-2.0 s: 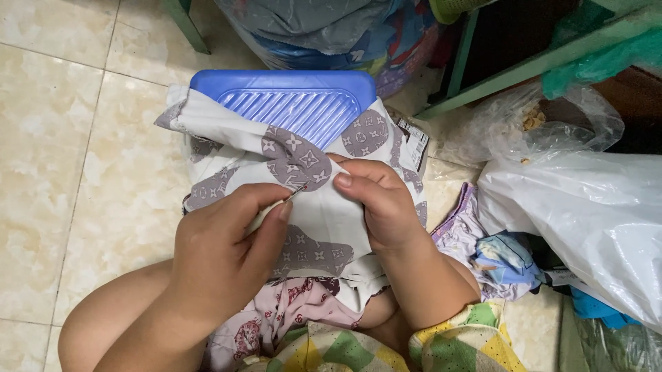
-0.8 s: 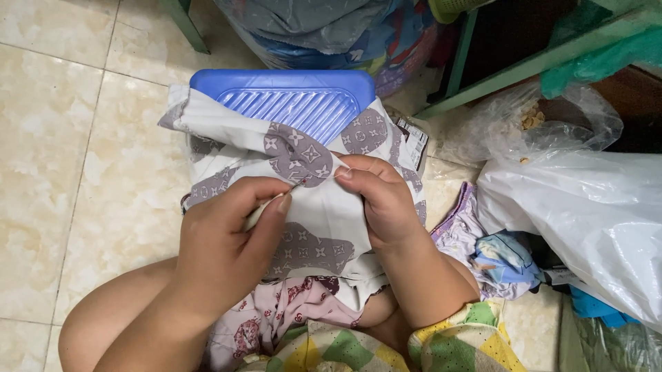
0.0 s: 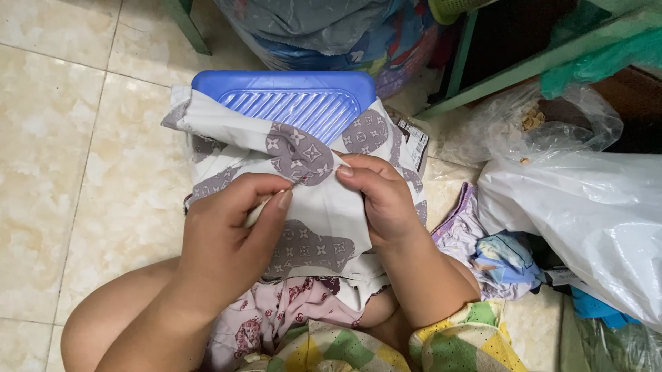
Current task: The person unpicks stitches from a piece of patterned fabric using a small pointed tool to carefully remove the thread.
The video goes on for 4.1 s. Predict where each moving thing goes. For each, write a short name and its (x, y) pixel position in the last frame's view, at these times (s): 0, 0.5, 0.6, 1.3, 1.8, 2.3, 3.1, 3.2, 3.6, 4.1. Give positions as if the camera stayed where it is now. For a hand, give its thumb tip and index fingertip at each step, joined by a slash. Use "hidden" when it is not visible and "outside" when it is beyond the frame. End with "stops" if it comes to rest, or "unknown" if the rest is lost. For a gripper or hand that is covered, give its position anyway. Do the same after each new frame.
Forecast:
white fabric with gray-purple monogram patches: (299, 172) (297, 172) (298, 172) (297, 179) (293, 193) (286, 195) (286, 188) (283, 192) (283, 188) (286, 185)
seam ripper with cream handle: (265, 205) (264, 203) (263, 201) (261, 261) (218, 172) (202, 162) (160, 148) (141, 149) (145, 127) (155, 128)
left hand: (283, 199)/(287, 188) (282, 198)/(286, 188) (282, 201)/(286, 188) (266, 266)/(273, 259) (249, 170)/(250, 160) (234, 147)/(221, 153) (196, 142)/(198, 141) (177, 135)/(173, 133) (178, 123)/(174, 124) (192, 119)/(186, 115)
right hand: (348, 175)/(328, 164) (345, 179)/(326, 166) (343, 180)/(323, 165) (345, 164)/(330, 154) (307, 206)/(308, 201) (305, 217)/(304, 213) (326, 216)/(322, 212) (315, 226)/(319, 223) (317, 206)/(309, 201) (312, 208)/(306, 197)

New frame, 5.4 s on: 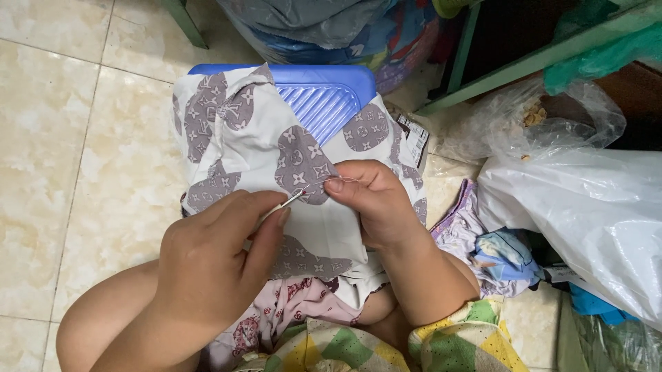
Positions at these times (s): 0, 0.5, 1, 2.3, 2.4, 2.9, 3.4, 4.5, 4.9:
seam ripper with cream handle: (276, 209) (268, 213) (269, 211) (273, 202) (273, 201) (215, 258) (272, 201) (273, 198) (254, 255)
left hand: (276, 216)/(281, 198) (278, 216)/(286, 198) (277, 213)/(282, 195) (276, 205)/(281, 190) (276, 204)/(281, 189) (230, 253)/(234, 237) (275, 206)/(280, 190) (276, 203)/(281, 187) (267, 258)/(274, 241)
right hand: (334, 187)/(321, 184) (331, 188)/(317, 185) (337, 182)/(321, 176) (336, 183)/(323, 177) (336, 184)/(323, 176) (336, 178)/(320, 164) (338, 185)/(321, 174) (338, 185)/(323, 171) (335, 187)/(319, 175)

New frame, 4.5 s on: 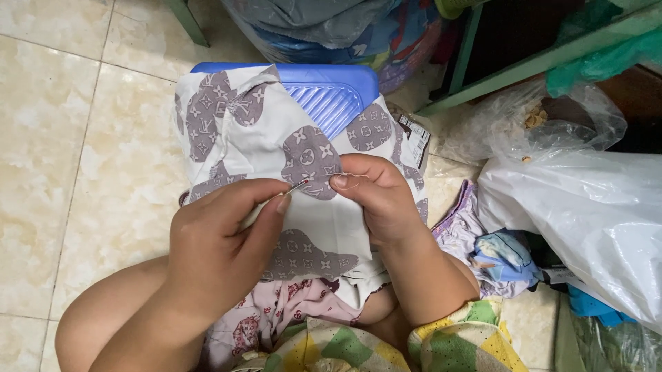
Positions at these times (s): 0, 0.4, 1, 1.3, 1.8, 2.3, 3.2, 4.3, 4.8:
white fabric with gray-purple monogram patches: (297, 173) (297, 178) (297, 174) (297, 174) (297, 177) (296, 181) (293, 187) (298, 182) (298, 182)
seam ripper with cream handle: (276, 197) (257, 255) (273, 195) (274, 197) (271, 202) (237, 196) (222, 173) (282, 204) (283, 203)
left hand: (279, 202)/(284, 187) (270, 258)/(277, 241) (273, 201)/(278, 188) (273, 205)/(278, 191) (277, 207)/(284, 193) (251, 196)/(252, 182) (253, 170)/(254, 168) (279, 213)/(284, 193) (283, 212)/(285, 191)
right hand: (340, 185)/(325, 171) (338, 187)/(321, 174) (342, 186)/(322, 173) (342, 186)/(323, 173) (339, 190)/(322, 181) (330, 193)/(313, 182) (320, 217)/(303, 187) (340, 192)/(320, 182) (340, 191)/(320, 181)

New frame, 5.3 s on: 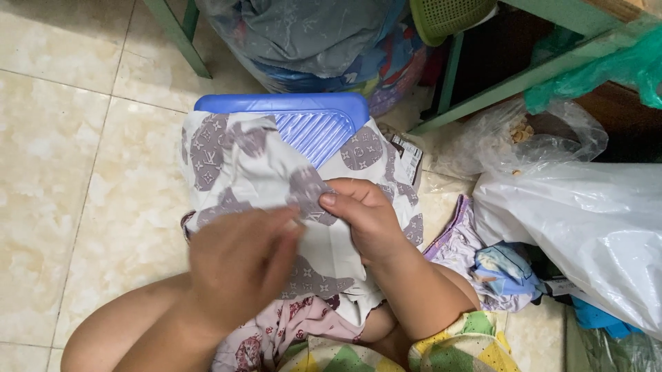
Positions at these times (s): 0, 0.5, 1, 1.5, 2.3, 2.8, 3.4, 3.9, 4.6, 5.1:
seam ripper with cream handle: (287, 224) (168, 227) (288, 211) (291, 211) stops
left hand: (294, 226)/(294, 209) (170, 230)/(161, 219) (280, 221)/(287, 201) (282, 220)/(289, 202) (282, 218)/(286, 201) (282, 217)/(289, 200) (205, 243)/(194, 229) (281, 219)/(288, 200) (280, 220)/(286, 203) (214, 268)/(209, 266)
right hand: (329, 203)/(313, 193) (328, 195)/(312, 180) (341, 197)/(321, 183) (339, 198)/(322, 189) (337, 199)/(321, 187) (337, 199)/(321, 189) (334, 195)/(320, 181) (338, 199)/(317, 184) (337, 198)/(318, 184) (336, 193)/(321, 178)

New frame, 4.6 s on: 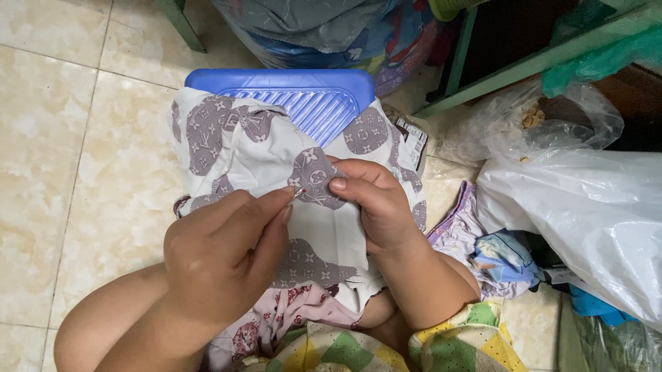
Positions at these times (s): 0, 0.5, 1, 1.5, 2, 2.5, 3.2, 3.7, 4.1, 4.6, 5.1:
white fabric with gray-purple monogram patches: (296, 180) (296, 183) (296, 179) (296, 183) (298, 180) (296, 184) (296, 175) (295, 184) (296, 181) (296, 182) (282, 198)
seam ripper with cream handle: (293, 197) (292, 196) (290, 195) (291, 195) (291, 194) (274, 229) (290, 196) (283, 186) (289, 191) (290, 193) (279, 226)
left hand: (279, 212)/(287, 193) (207, 263)/(201, 261) (277, 208)/(287, 187) (189, 250)/(154, 321) (278, 210)/(288, 187) (259, 238)/(263, 221) (301, 197)/(302, 174) (274, 199)/(284, 176) (275, 208)/(286, 186) (278, 206)/(290, 183) (264, 239)/(274, 219)
right hand: (341, 187)/(320, 173) (339, 182)/(324, 166) (339, 186)/(318, 172) (341, 183)/(324, 166) (342, 185)/(323, 168) (341, 187)/(326, 168) (330, 180)/(304, 167) (331, 184)/(313, 174) (338, 183)/(318, 177) (336, 186)/(319, 179) (327, 183)/(326, 199)

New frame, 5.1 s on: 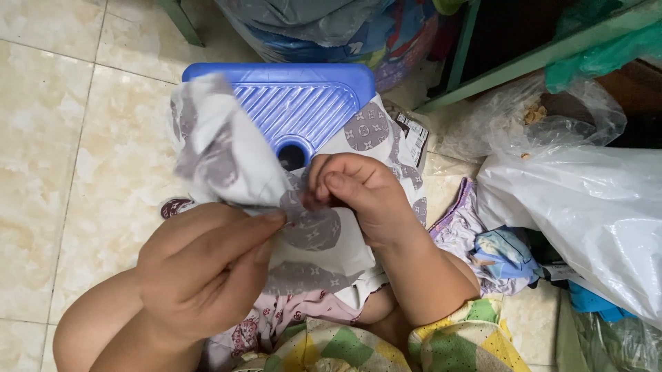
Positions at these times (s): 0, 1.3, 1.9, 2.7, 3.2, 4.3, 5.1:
white fabric with gray-purple monogram patches: (281, 196) (296, 185) (296, 184) (296, 187) (293, 184) stops
seam ripper with cream handle: (279, 225) (230, 172) (202, 187) (287, 209) (284, 210) (288, 199) (289, 197)
left hand: (264, 239)/(273, 219) (264, 174)/(267, 170) (237, 170)/(205, 135) (280, 219)/(283, 202) (284, 216)/(286, 199) (278, 210)/(282, 190) (281, 206)/(284, 188)
right hand: (328, 180)/(327, 197) (337, 187)/(304, 176) (326, 198)/(317, 196) (330, 199)/(318, 201) (313, 212)/(312, 207) (331, 198)/(317, 184) (328, 197)/(317, 184)

